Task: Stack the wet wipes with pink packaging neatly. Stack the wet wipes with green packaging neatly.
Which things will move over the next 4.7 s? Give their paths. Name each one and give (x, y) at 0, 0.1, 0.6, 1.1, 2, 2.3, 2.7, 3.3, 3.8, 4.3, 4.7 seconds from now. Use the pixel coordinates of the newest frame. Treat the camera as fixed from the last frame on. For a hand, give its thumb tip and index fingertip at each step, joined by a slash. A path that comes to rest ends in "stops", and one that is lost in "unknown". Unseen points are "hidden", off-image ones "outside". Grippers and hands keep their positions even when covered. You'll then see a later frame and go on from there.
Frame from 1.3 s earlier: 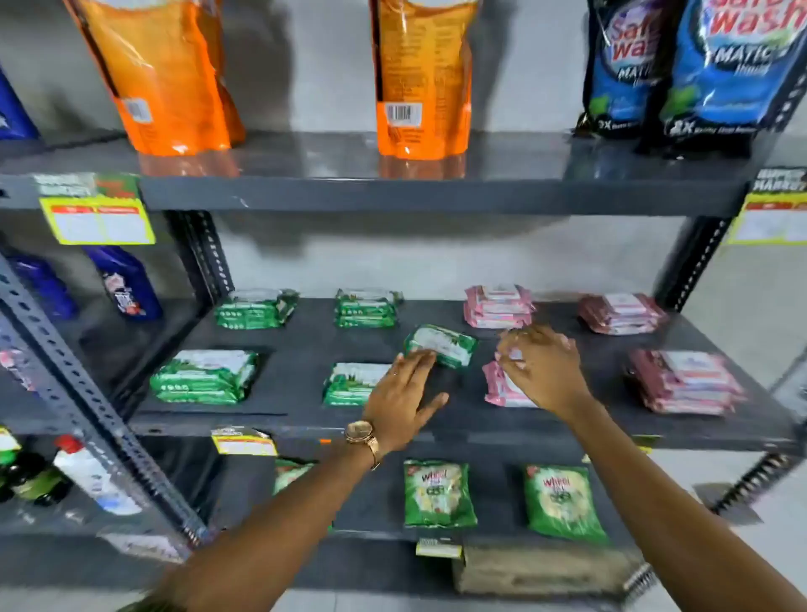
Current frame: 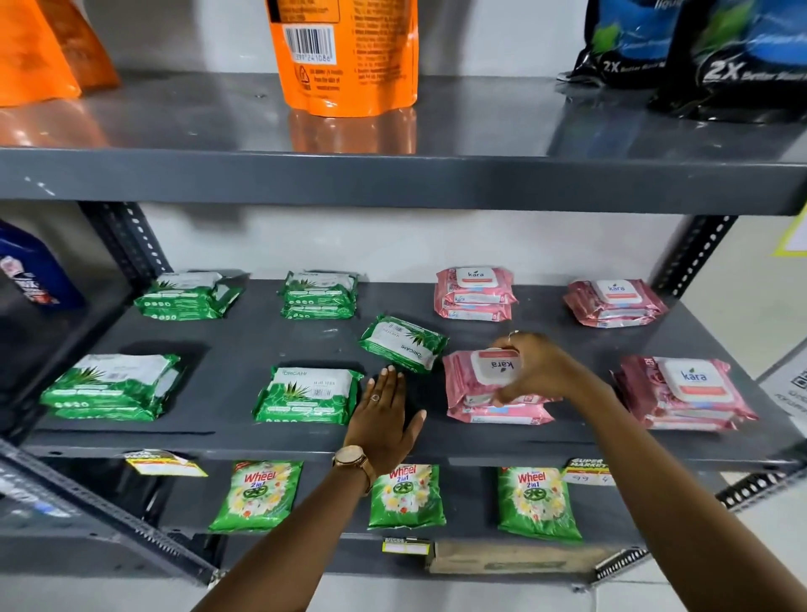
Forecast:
green wet wipes pack: (403, 342) (403, 342) (403, 342) (403, 342) (403, 342) (403, 342) (403, 342) (395, 340) (382, 336) (296, 385) (300, 380)
left hand: (423, 406)/(400, 368) (422, 405)/(399, 367) (424, 409)/(400, 371) (423, 407)/(401, 369) (423, 409)/(399, 370) (424, 409)/(399, 370) (424, 407)/(397, 368) (246, 391)/(246, 370) (233, 393)/(231, 362) stops
right hand: (497, 406)/(492, 359) (494, 407)/(491, 357) (485, 386)/(502, 353) (534, 356)/(474, 346) (502, 403)/(498, 339) (495, 399)/(499, 340) (493, 401)/(498, 340) (384, 364)/(410, 340) (368, 370)/(385, 317) (285, 412)/(291, 345) (266, 380)/(318, 355)

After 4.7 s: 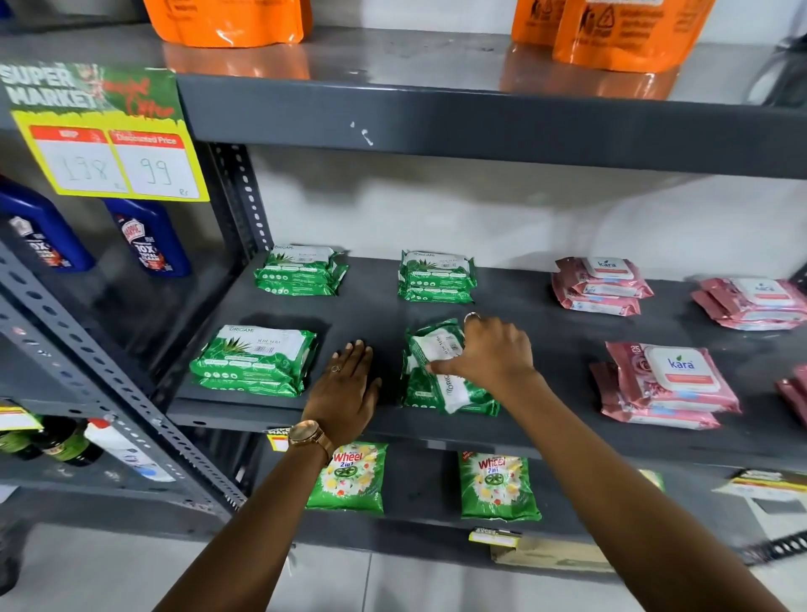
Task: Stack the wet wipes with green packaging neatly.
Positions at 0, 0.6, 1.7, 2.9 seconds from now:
left hand: (378, 379)/(365, 346) (378, 378)/(366, 347) (432, 342)/(427, 307) (562, 359)/(503, 302)
right hand: (427, 364)/(472, 341) (472, 390)/(434, 336) (505, 336)/(531, 299) (681, 355)/(711, 321)

